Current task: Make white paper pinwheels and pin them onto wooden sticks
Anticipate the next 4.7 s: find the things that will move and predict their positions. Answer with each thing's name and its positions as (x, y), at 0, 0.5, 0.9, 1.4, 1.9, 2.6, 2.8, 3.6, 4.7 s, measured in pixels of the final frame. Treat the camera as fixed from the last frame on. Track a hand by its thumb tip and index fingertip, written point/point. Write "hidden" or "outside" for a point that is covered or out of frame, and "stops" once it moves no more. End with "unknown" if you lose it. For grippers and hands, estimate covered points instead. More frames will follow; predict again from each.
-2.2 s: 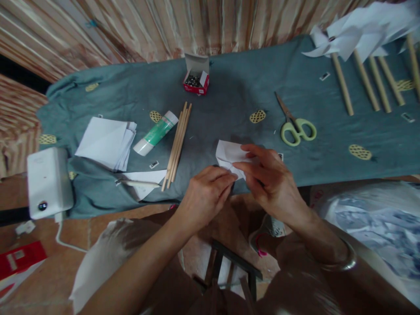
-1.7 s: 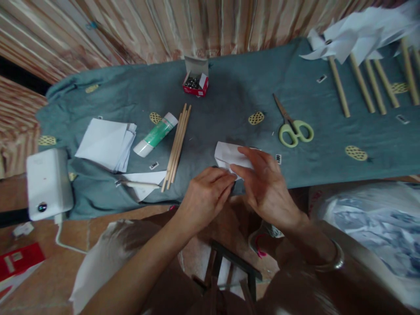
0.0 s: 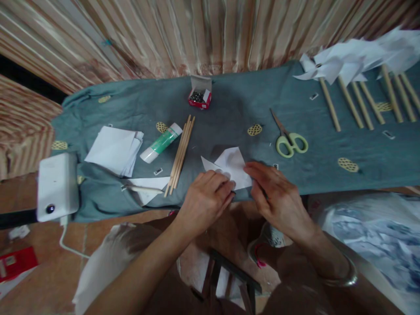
left hand: (233, 194)/(234, 187) (229, 192)/(230, 191) (230, 199)/(232, 199) (234, 201)/(239, 195) (234, 198)/(237, 194) (234, 198)/(238, 194) (234, 198)/(238, 193) (236, 199)/(239, 195) (230, 192)/(231, 187)
right hand: (255, 185)/(241, 172) (260, 184)/(243, 180) (247, 189)/(242, 187) (242, 184)/(240, 187) (242, 183)/(240, 186) (242, 183)/(239, 186) (241, 183)/(236, 183) (243, 186)/(230, 181) (255, 174)/(252, 158)

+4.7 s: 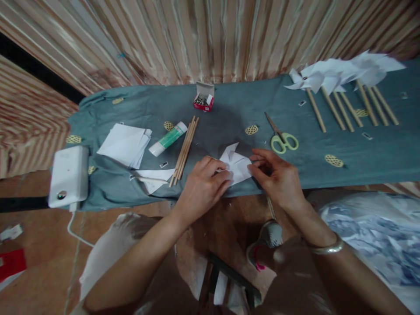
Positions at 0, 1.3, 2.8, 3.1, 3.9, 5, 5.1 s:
left hand: (230, 181)/(231, 177) (235, 190)/(233, 190) (237, 189)/(244, 187) (238, 189)/(244, 190) (237, 189)/(241, 191) (236, 187)/(243, 188) (236, 187)/(242, 188)
right hand: (252, 165)/(250, 151) (251, 182)/(249, 180) (247, 181)/(240, 179) stops

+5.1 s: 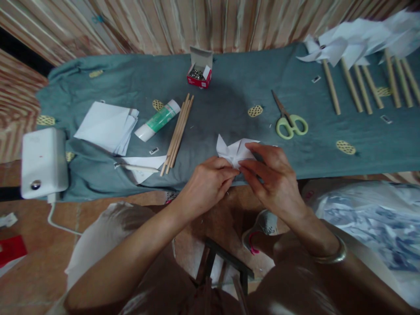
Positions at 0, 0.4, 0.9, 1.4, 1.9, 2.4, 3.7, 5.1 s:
white paper pinwheel: (235, 152) (234, 152) (233, 152) (233, 156) (234, 151) (232, 152) (211, 129) (245, 133)
left hand: (234, 177)/(241, 177) (234, 176)/(242, 177) (234, 177)/(243, 178) (213, 163)/(218, 158) (216, 155)/(220, 155) (213, 152)/(225, 155) (212, 137)/(202, 120) (242, 141)/(227, 108)
right hand: (247, 169)/(237, 166) (247, 169)/(235, 162) (243, 171)/(231, 163) (239, 172)/(232, 163) (242, 162)/(231, 161) (240, 161)/(230, 161) (210, 169)/(203, 125) (242, 137)/(254, 106)

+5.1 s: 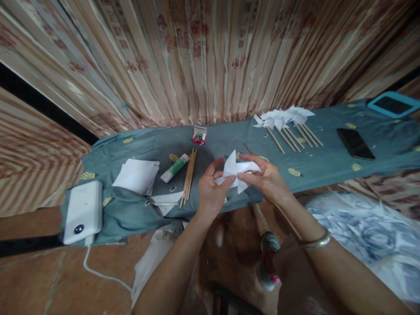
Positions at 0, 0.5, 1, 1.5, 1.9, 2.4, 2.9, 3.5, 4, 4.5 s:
white paper pinwheel: (236, 171) (228, 169) (166, 151) (155, 149) (156, 151) (175, 157) (192, 157) (206, 160) (219, 162) (230, 163)
left hand: (236, 176)/(224, 160) (228, 172)/(217, 158) (168, 152)/(158, 146) (154, 152)/(146, 147) (154, 154)/(146, 148) (173, 159)/(165, 151) (192, 160)/(181, 150) (204, 161)/(194, 150) (219, 163)/(206, 149) (232, 165)/(218, 148)
right hand: (236, 174)/(238, 157) (242, 165)/(240, 155) (215, 148)/(210, 149) (198, 139)/(198, 137) (196, 134)/(195, 137) (224, 166)/(222, 169) (233, 166)/(231, 166) (229, 174)/(228, 177) (236, 169)/(235, 169) (236, 170)/(234, 172)

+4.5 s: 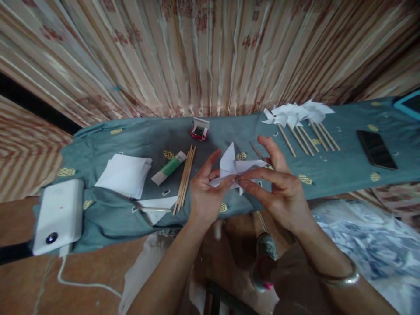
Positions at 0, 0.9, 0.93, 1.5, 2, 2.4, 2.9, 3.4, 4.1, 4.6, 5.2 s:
white paper pinwheel: (235, 171) (236, 172) (236, 172) (236, 172) (236, 172) (236, 172) (239, 176) stops
left hand: (238, 175)/(221, 151) (239, 177)/(225, 152) (239, 177)/(225, 152) (241, 177)/(225, 153) (240, 178)/(225, 153) (240, 177)/(228, 156) (238, 178)/(232, 165) (240, 182)/(239, 177) (241, 180)/(239, 178) stops
right hand: (243, 182)/(240, 183) (243, 183)/(243, 184) (243, 183)/(243, 185) (242, 182)/(243, 184) (242, 181)/(243, 183) (240, 181)/(242, 183) (247, 178)/(244, 173) (242, 183)/(241, 174) (241, 183)/(241, 177) (241, 183)/(241, 178) (241, 182)/(242, 183)

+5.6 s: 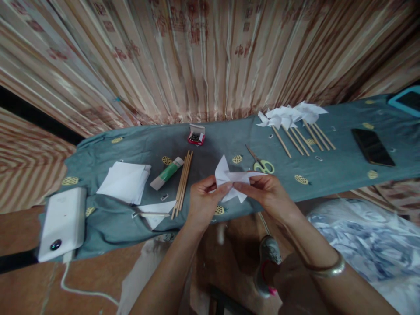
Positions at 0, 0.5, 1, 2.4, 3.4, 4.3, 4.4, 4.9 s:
white paper pinwheel: (232, 181) (230, 181) (228, 182) (250, 179) (260, 181) (258, 181) (259, 182) (254, 183)
small metal thumbtack: hidden (231, 184) (229, 185) (251, 180) (260, 182) (259, 183) (259, 184) (256, 185)
left hand: (234, 184)/(230, 182) (233, 185)/(229, 181) (233, 185)/(228, 178) (186, 181)/(187, 178) (188, 182)/(195, 176) (191, 186)/(195, 179) (193, 187)/(196, 180) (192, 185)/(196, 176)
right hand: (233, 187)/(232, 185) (232, 186)/(232, 187) (230, 190)/(230, 186) (253, 181)/(252, 183) (263, 184)/(263, 185) (262, 185)/(260, 187) (263, 185)/(259, 186) (259, 186)/(255, 186)

